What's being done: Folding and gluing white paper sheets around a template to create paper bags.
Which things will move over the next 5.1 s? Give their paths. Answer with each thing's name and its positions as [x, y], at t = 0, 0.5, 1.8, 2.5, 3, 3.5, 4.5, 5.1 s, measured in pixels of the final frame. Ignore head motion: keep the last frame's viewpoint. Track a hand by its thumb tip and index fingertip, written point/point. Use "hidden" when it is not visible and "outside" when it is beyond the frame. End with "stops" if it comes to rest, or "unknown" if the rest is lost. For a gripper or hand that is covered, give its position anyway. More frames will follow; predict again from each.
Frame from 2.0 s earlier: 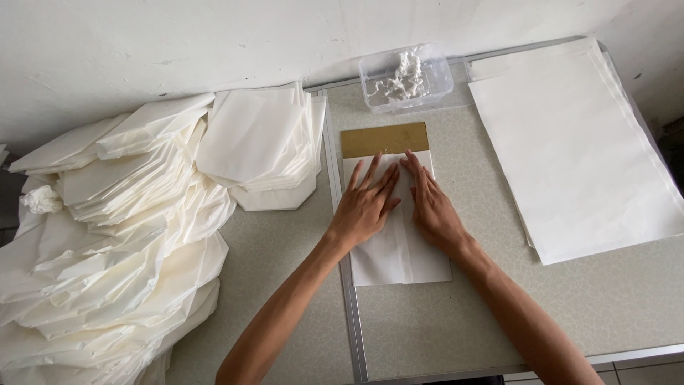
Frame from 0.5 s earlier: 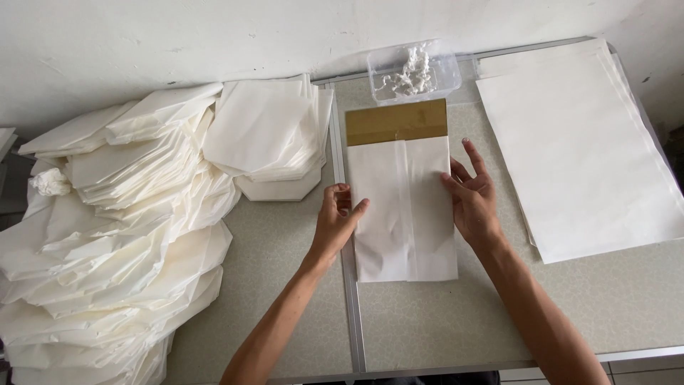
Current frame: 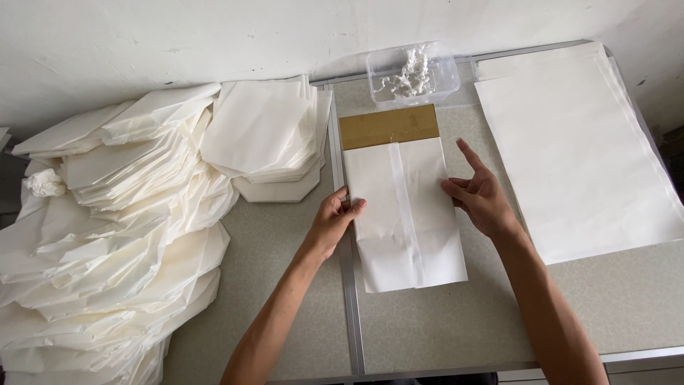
white folded paper bag: [405, 213] [396, 212] [396, 211] [393, 208] [392, 206] [392, 208] stops
brown template board: [389, 126] [376, 136] stops
left hand: [360, 203]/[360, 188] [365, 208]/[395, 179] [400, 184]/[424, 167] [371, 187]/[368, 159] [369, 190]/[368, 159] [368, 186]/[365, 162] [354, 238]/[356, 235] [349, 237]/[354, 235]
right hand: [450, 188]/[463, 147] [424, 185]/[448, 141] [443, 253]/[429, 172] [400, 227]/[407, 165] [352, 249]/[361, 181] [365, 276]/[368, 204] [418, 271]/[413, 205] [433, 258]/[394, 215]

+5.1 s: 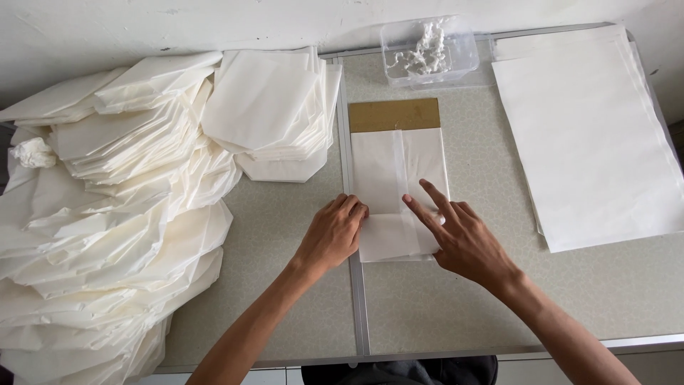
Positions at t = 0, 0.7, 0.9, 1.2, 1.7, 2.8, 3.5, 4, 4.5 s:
white folded paper bag: [402, 195] [399, 191] [400, 190] [402, 188] [404, 189] [403, 189] [404, 189] [403, 188] [400, 181]
left hand: [357, 220]/[362, 218] [366, 212]/[362, 212] [367, 210]/[362, 213] [382, 207]/[378, 207] [410, 181]/[410, 180] [412, 183]/[414, 180] [411, 188]/[415, 183] [372, 224]/[381, 165] [378, 203]/[379, 165]
right hand: [441, 243]/[407, 198] [420, 213]/[416, 140] [427, 243]/[443, 141] [438, 215]/[435, 151] [433, 207]/[428, 167] [442, 190]/[434, 164] [436, 215]/[436, 153] [436, 215]/[433, 162] [423, 195]/[425, 154]

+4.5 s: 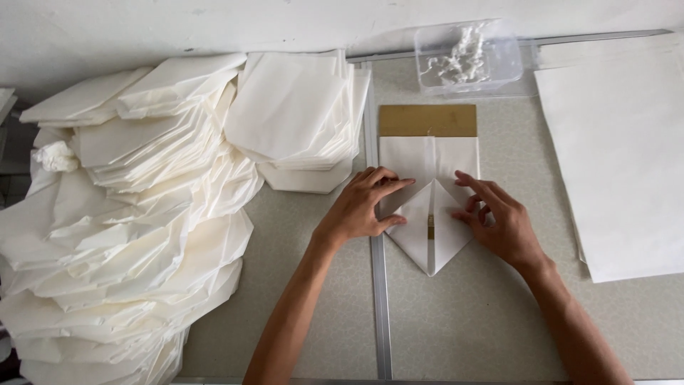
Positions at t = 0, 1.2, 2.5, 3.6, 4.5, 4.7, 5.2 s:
left hand: [407, 223]/[408, 183] [428, 185]/[422, 172] [430, 184]/[426, 182] [433, 179]/[428, 179] [432, 188]/[426, 184] [430, 205]/[428, 182] [429, 206]/[429, 173]
right hand: [456, 216]/[460, 174] [438, 190]/[426, 174] [447, 186]/[447, 153] [447, 178]/[441, 156] [440, 203]/[441, 160] [439, 202]/[439, 163] [460, 206]/[454, 167]

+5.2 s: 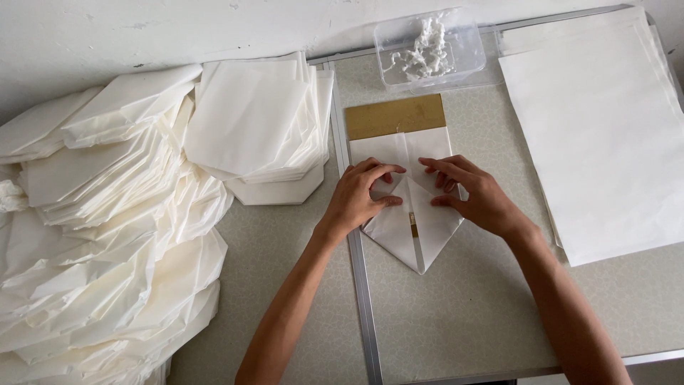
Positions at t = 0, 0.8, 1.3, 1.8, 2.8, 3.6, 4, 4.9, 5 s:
left hand: [405, 205]/[402, 171] [405, 202]/[402, 171] [403, 205]/[402, 172] [372, 242]/[385, 157] [418, 235]/[407, 161] [395, 206]/[391, 154] [403, 201]/[396, 158] [389, 204]/[394, 154] [391, 203]/[392, 153]
right hand: [436, 203]/[427, 163] [451, 230]/[438, 160] [426, 231]/[427, 153] [426, 229]/[426, 154] [413, 201]/[426, 149] [427, 198]/[431, 145] [417, 195]/[426, 146] [429, 193]/[430, 150] [429, 192]/[430, 149]

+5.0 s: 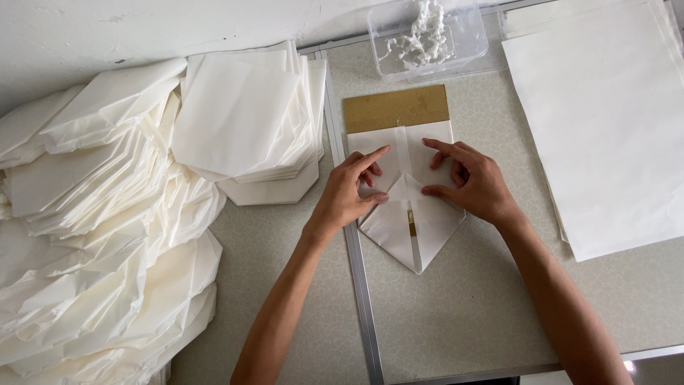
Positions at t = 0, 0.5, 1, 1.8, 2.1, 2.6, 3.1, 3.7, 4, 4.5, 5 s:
left hand: [388, 200]/[388, 148] [400, 174]/[383, 134] [402, 173]/[387, 140] [380, 202]/[389, 145] [375, 196]/[391, 150] [387, 201]/[393, 151] [396, 200]/[400, 151] [405, 200]/[400, 146] [395, 199]/[398, 152] [383, 199]/[392, 150] [383, 202]/[390, 147]
right hand: [427, 188]/[428, 143] [426, 188]/[427, 145] [426, 189]/[428, 140] [436, 191]/[431, 139] [432, 193]/[427, 147] [435, 192]/[426, 150] [420, 195]/[421, 147] [416, 193]/[421, 145] [427, 194]/[425, 155] [435, 194]/[426, 158] [430, 191]/[425, 148]

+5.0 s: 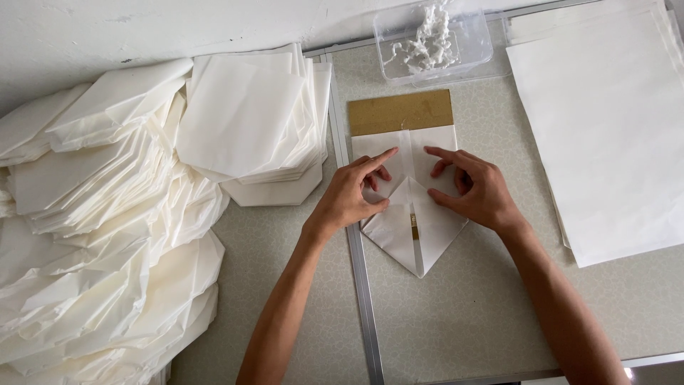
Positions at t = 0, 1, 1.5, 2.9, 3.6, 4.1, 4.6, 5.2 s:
left hand: [386, 205]/[394, 151] [404, 178]/[414, 165] [401, 201]/[409, 163] [402, 196]/[408, 187] [397, 195]/[398, 189] [402, 194]/[406, 185] stops
right hand: [433, 195]/[429, 152] [435, 192]/[429, 156] [436, 196]/[431, 163] [397, 224]/[406, 161] [374, 259]/[392, 174] [397, 292]/[416, 203] [402, 233]/[452, 147] [416, 280]/[445, 189]

